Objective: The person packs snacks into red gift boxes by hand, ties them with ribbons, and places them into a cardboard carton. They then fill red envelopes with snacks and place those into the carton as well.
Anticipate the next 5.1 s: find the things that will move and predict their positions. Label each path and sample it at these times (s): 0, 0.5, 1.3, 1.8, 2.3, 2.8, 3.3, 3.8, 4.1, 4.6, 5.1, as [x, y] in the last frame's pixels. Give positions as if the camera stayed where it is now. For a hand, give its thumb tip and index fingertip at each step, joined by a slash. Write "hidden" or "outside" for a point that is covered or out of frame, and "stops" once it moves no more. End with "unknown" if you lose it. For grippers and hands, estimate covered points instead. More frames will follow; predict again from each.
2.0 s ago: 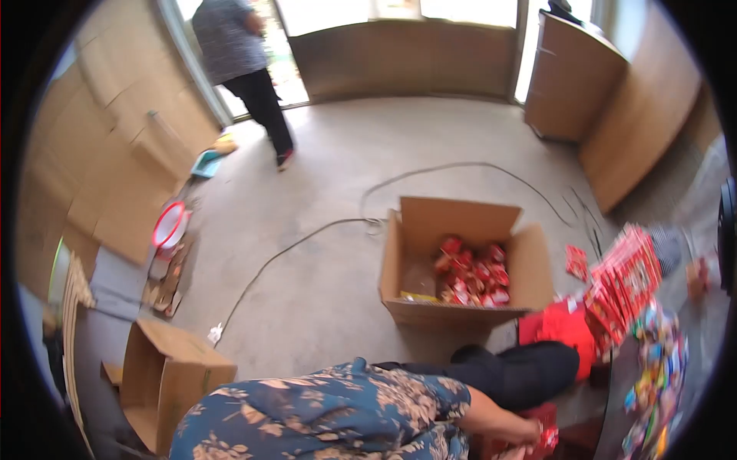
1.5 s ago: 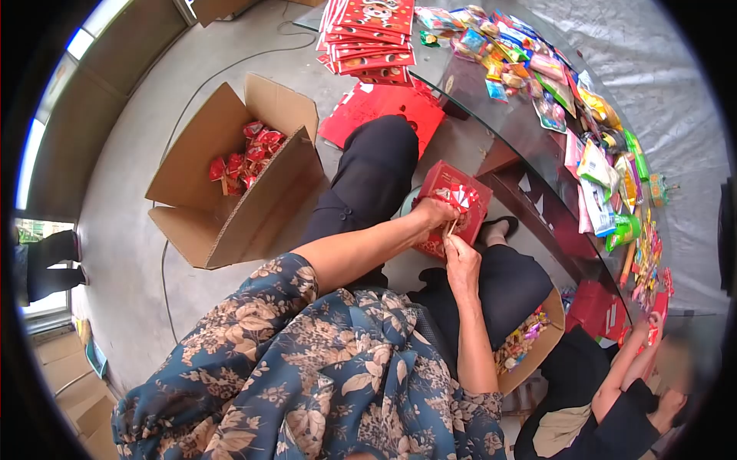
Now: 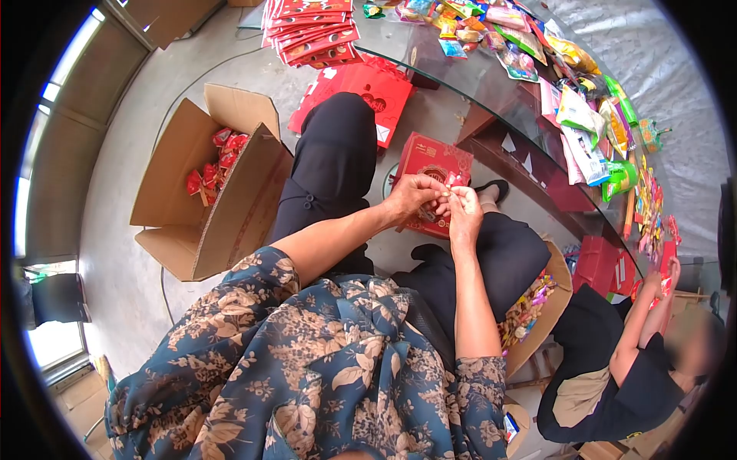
filled red gift bag with gold ribbon: [444, 192] [445, 191] [442, 203] [446, 205] [435, 213] [433, 199] stops
left hand: [440, 194]/[444, 194] [440, 195]/[438, 185] [444, 201]/[445, 199] [438, 206]/[448, 199] [440, 203]/[439, 198] [448, 195]/[443, 200] [436, 186]/[435, 189] [428, 181]/[428, 185] [428, 179]/[427, 184] [431, 182]/[430, 186] [436, 189]/[431, 192]
right hand: [450, 194]/[450, 189] [440, 197]/[442, 190] [455, 202]/[457, 202] [449, 207]/[454, 206] [450, 206]/[453, 206] [446, 203]/[450, 202] [444, 209]/[449, 208] [469, 209]/[466, 211] [441, 218]/[438, 222] [445, 210]/[447, 212] [452, 210]/[452, 211]

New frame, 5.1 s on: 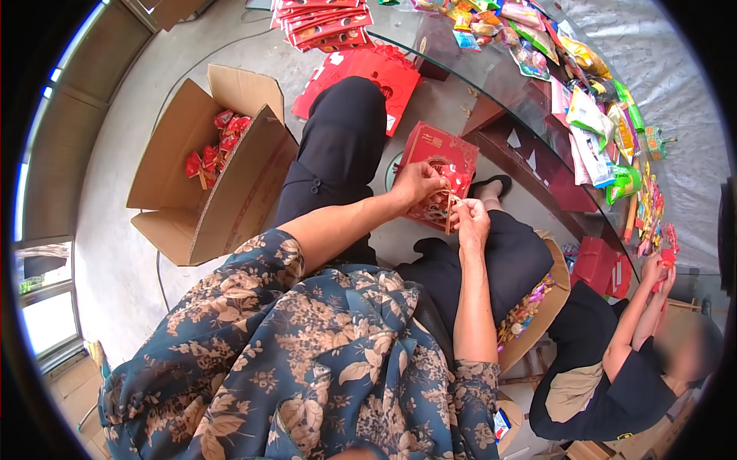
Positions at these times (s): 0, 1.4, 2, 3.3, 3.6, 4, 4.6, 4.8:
filled red gift bag with gold ribbon: [444, 189] [449, 189] [443, 190] [444, 190] [451, 189] [455, 174] [455, 128] [456, 153]
left hand: [443, 180]/[438, 183] [445, 194]/[440, 194] [438, 179]/[439, 188] [443, 200]/[442, 189] [441, 188]/[446, 177] [452, 172]/[455, 163] [442, 129]/[457, 105] [442, 156]/[446, 136]
right hand: [458, 202]/[458, 204] [451, 202]/[449, 206] [461, 201]/[457, 202] [452, 205]/[455, 207] [458, 203]/[459, 203] [469, 200]/[466, 196] [541, 145]/[547, 122] [489, 142]/[488, 126]

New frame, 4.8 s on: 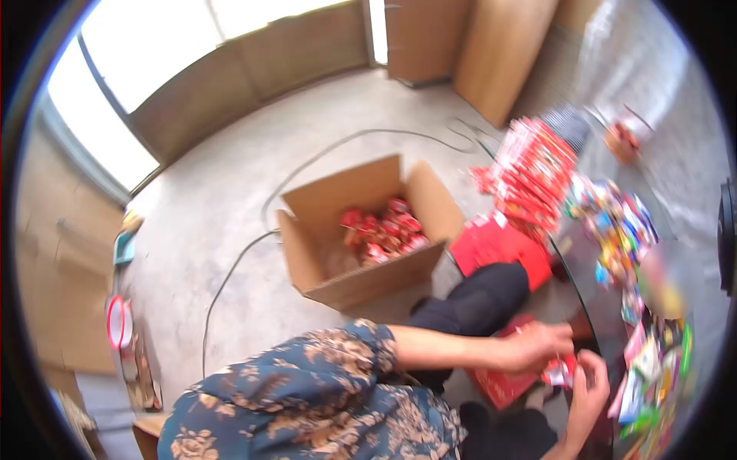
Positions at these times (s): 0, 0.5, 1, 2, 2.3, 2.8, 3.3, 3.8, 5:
filled red gift bag with gold ribbon: [557, 370] [563, 370] [567, 383] [364, 205] [351, 236] [352, 245] [347, 251] [354, 248] hidden
left hand: [547, 365]/[558, 356] [548, 362]/[570, 357] [563, 373]/[573, 364] [360, 200]/[357, 191] [345, 233]/[350, 224] [353, 257]/[343, 254] [349, 257]/[350, 255] [360, 254]/[362, 255] [513, 198]/[506, 216]
right hand: [577, 371]/[582, 359] [575, 374]/[584, 363] [585, 406]/[585, 405] [575, 421]/[577, 417] [575, 418]/[575, 415] [574, 418]/[572, 417] [574, 415]/[572, 414] [572, 414]/[572, 413] [571, 427]/[571, 426]

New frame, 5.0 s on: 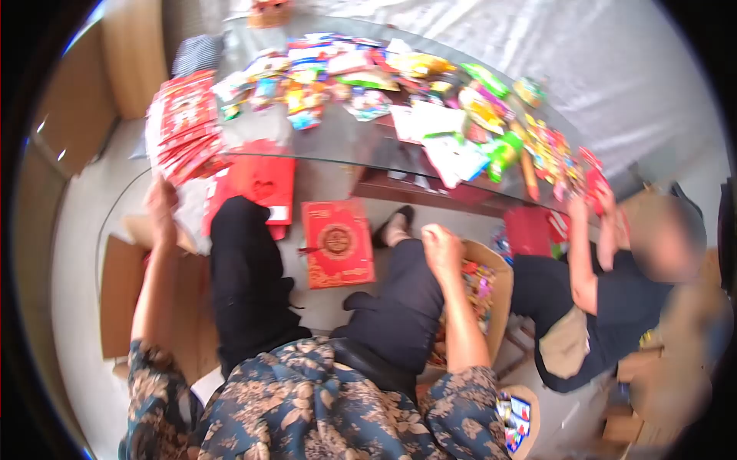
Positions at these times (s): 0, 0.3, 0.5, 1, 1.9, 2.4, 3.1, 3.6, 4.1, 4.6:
red gift bag with cartoon print: [187, 106] [187, 106] [187, 106] [187, 106] [187, 106] [184, 105] [209, 69] [340, 257] stops
left hand: [159, 176]/[170, 191] [229, 132]/[240, 155] [305, 142]/[305, 163] [319, 178]/[306, 183] [310, 179]/[299, 180] [189, 123]/[185, 116] [201, 90]/[204, 85] [332, 291]/[346, 280] [315, 243]/[312, 237] [320, 233]/[318, 230]
right hand: [428, 231]/[427, 231] [426, 231]/[426, 231] [425, 234]/[425, 233] [409, 227]/[410, 226] [407, 228]/[408, 227] [412, 229]/[413, 228] [408, 215]/[404, 217] [324, 249]/[317, 245] [364, 240]/[361, 232] [354, 242]/[356, 236]

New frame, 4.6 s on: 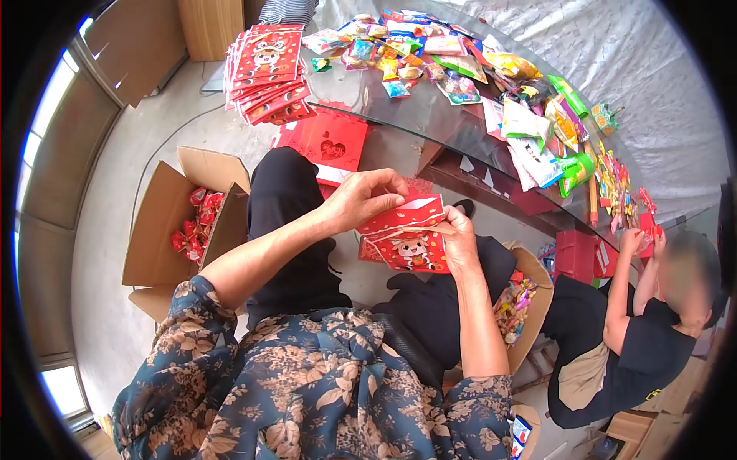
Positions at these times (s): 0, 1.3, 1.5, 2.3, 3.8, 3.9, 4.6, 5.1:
red gift bag with cartoon print: [409, 236] [400, 192] [388, 201] [401, 211] [389, 221] [393, 219] [427, 237] [445, 244]
left hand: [401, 201]/[399, 197] [393, 190]/[387, 178] [386, 186]/[382, 176] [399, 200]/[397, 191] [394, 195]/[390, 189] [395, 196]/[391, 190] [408, 240]/[426, 235] [425, 247]/[432, 244]
right hand: [429, 219]/[433, 214] [412, 207]/[407, 189] [409, 212]/[410, 209] [389, 233]/[387, 226] [406, 221]/[408, 214] [420, 217]/[431, 209] [437, 224]/[443, 229] [463, 238]/[461, 238]

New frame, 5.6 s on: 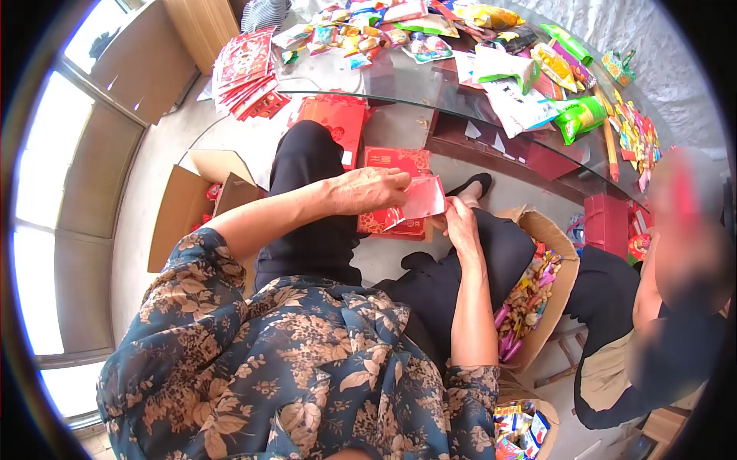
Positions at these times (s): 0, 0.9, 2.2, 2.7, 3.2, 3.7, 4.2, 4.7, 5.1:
red gift bag with cartoon print: [409, 202] [371, 158] [371, 142] [370, 140] [368, 141] [366, 146] [379, 168] [372, 171] [370, 169]
small orange and purple snack packet: [368, 45] [368, 45] hidden hidden [367, 40] [387, 67] [404, 141] [399, 146] hidden
left hand: [391, 205]/[391, 201] [356, 161]/[356, 156] [363, 153]/[360, 148] [361, 153]/[359, 148] [360, 155]/[358, 147] [358, 158]/[357, 152] [371, 175]/[370, 169] stops
right hand: [445, 197]/[439, 201] [425, 169]/[426, 164] [363, 44]/[359, 38] [369, 50]/[357, 41] [369, 52]/[366, 48] [389, 57]/[395, 54] [391, 138]/[402, 133] [390, 147]/[401, 143] [392, 144]/[400, 136]

